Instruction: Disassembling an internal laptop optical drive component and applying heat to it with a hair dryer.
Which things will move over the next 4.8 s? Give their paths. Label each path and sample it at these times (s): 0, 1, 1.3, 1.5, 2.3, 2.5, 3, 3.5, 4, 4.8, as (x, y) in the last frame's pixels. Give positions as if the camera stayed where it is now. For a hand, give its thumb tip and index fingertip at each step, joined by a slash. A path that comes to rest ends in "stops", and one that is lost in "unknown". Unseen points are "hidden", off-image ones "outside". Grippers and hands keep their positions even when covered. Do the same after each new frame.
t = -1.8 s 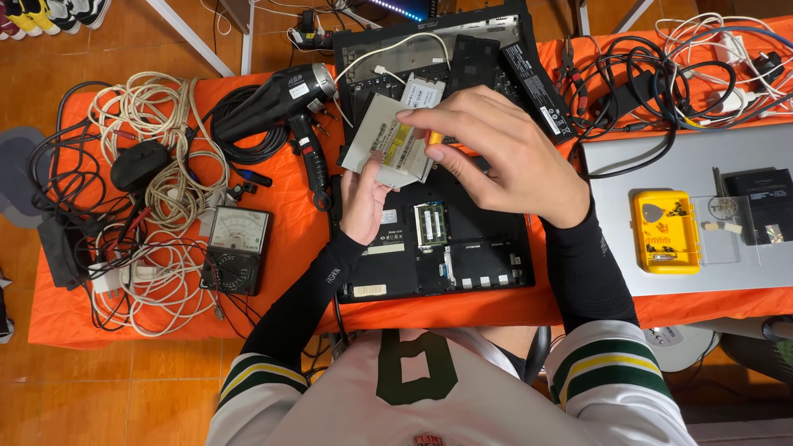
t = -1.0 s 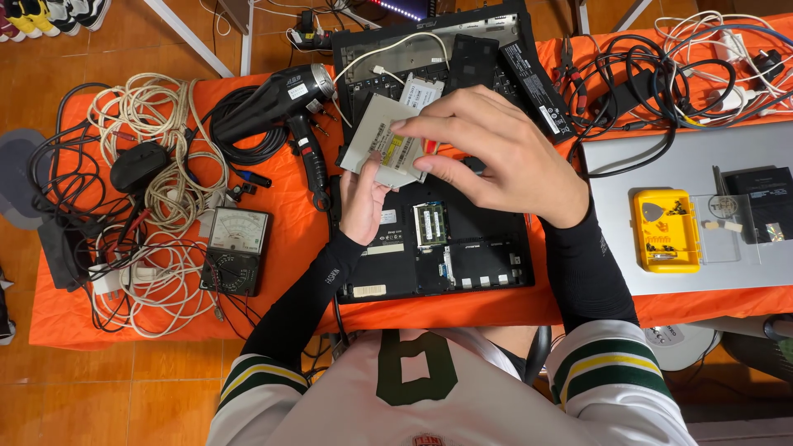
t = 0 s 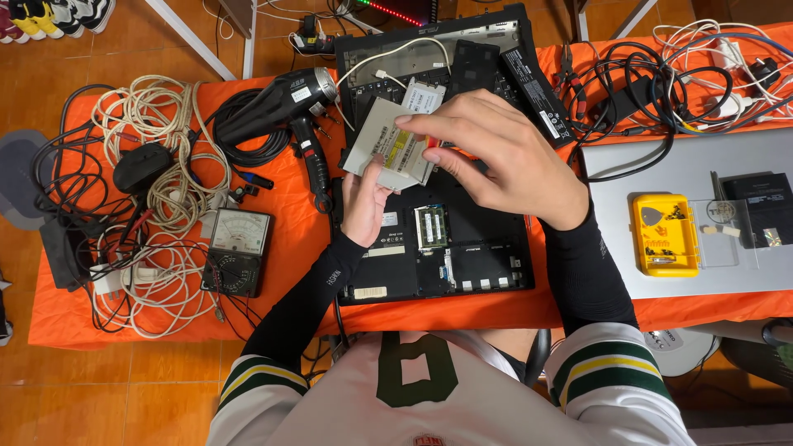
red and yellow screwdriver: (434, 144) (418, 145) (402, 143) (404, 133) (416, 146) (416, 147) (417, 149) (414, 152) (414, 151) (413, 140)
right hand: (427, 158)/(408, 125) (412, 162)/(400, 128) (414, 151)/(404, 128) (414, 143)/(404, 117) (417, 158)/(396, 129) (415, 162)/(395, 127) (419, 164)/(397, 129) (411, 165)/(392, 135) (411, 165)/(393, 137) (410, 154)/(392, 122)

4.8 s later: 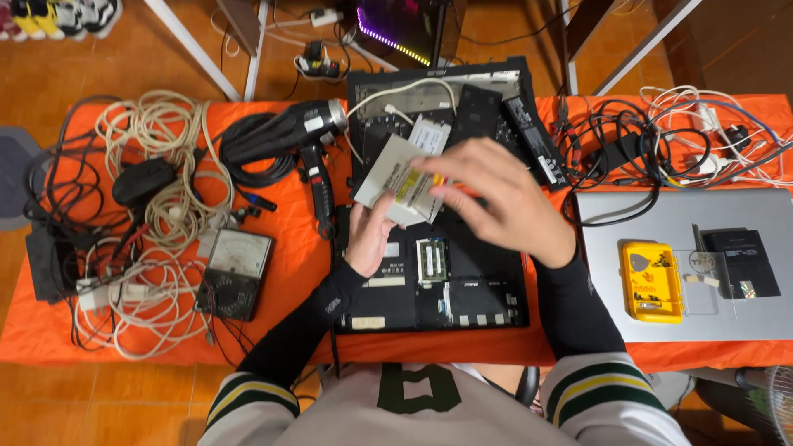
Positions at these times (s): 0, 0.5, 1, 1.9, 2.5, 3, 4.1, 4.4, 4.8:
silver laptop optical drive: (401, 182) (404, 179) (405, 182) (405, 181) (402, 182) (404, 181) (411, 179) (410, 174) (423, 172)
red and yellow screwdriver: (437, 182) (443, 167) (451, 175) (446, 176) (446, 185) (446, 180) (456, 179) (452, 172) (470, 158)
left hand: (388, 195)/(394, 186) (390, 193)/(398, 187) (391, 193)/(399, 186) (391, 193)/(397, 185) (390, 193)/(397, 185) (391, 192)/(399, 184) (396, 191)/(402, 184) (395, 187)/(402, 181) (404, 186)/(413, 182)
right hand: (433, 194)/(421, 165) (433, 186)/(431, 147) (443, 190)/(433, 159) (442, 193)/(428, 158) (436, 200)/(422, 168) (441, 192)/(425, 161) (444, 199)/(436, 160) (446, 182)/(439, 150) (460, 167)/(470, 152)

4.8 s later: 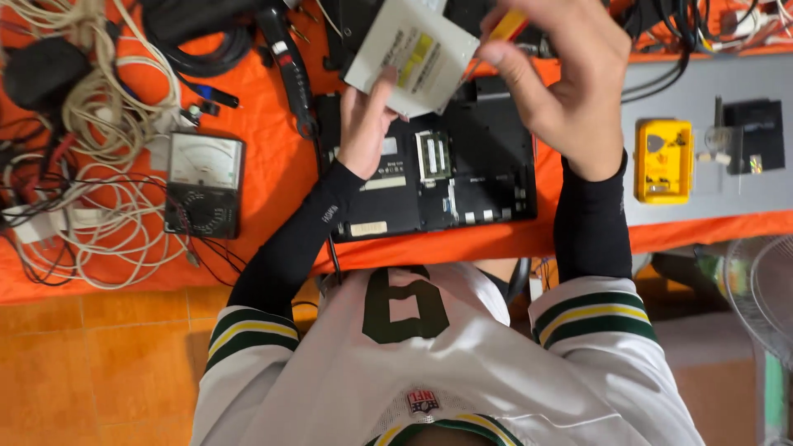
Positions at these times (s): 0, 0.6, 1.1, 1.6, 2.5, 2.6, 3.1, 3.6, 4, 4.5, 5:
silver laptop optical drive: (413, 57) (413, 63) (421, 60) (426, 56) (426, 61) (427, 61) (424, 59) (403, 67) (412, 71) stops
red and yellow screwdriver: (501, 32) (524, 59) (617, 65) outside outside outside (742, 229) (661, 245) (568, 264) (559, 237) (547, 266)
left hand: (388, 78)/(398, 72) (391, 81)/(400, 78) (394, 79)/(402, 64) (406, 71)/(407, 42) (406, 73)/(410, 42) (406, 72)/(408, 42) (394, 75)/(404, 58) (378, 79)/(392, 77) (386, 77)/(401, 76) (384, 80)/(401, 77) (385, 85)/(406, 82)
right hand: (485, 48)/(502, 22) (538, 46)/(570, 10) (657, 58)/(708, 28) outside outside outside outside (565, 342)/(568, 331) (577, 296)/(580, 295) (574, 264)/(577, 262) (578, 303)/(569, 287)

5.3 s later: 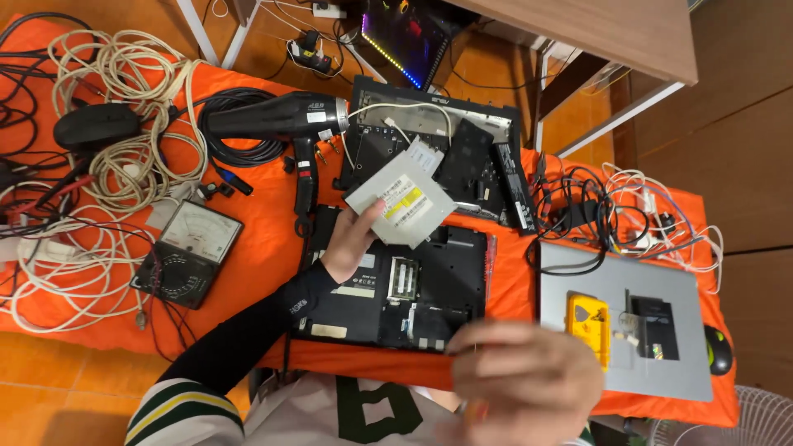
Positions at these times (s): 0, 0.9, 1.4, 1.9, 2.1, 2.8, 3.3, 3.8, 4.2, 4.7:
silver laptop optical drive: (401, 202) (369, 179) (381, 179) (397, 182) (399, 186) (403, 182) (401, 180) (400, 181) (400, 186) (399, 190)
red and yellow screwdriver: (476, 406) (578, 193) (577, 200) (564, 203) (562, 203) (525, 205) (494, 196) (478, 204) (456, 222) (443, 220)
left hand: (376, 205)/(389, 201) (343, 197)/(369, 177) (337, 188)/(371, 168) (375, 208)/(386, 184) (361, 205)/(386, 186) (371, 204)/(386, 184) (370, 203)/(386, 185) (369, 201)/(383, 183) (370, 201)/(389, 194) (372, 200)/(391, 193)
right hand: (477, 420)/(467, 397) (595, 200)/(606, 184) (590, 197)/(606, 190) (587, 198)/(603, 194) (584, 202)/(599, 195) (537, 204)/(566, 186) (485, 198)/(506, 183) (473, 212)/(489, 193) (446, 234)/(449, 203) (435, 225)/(432, 205)

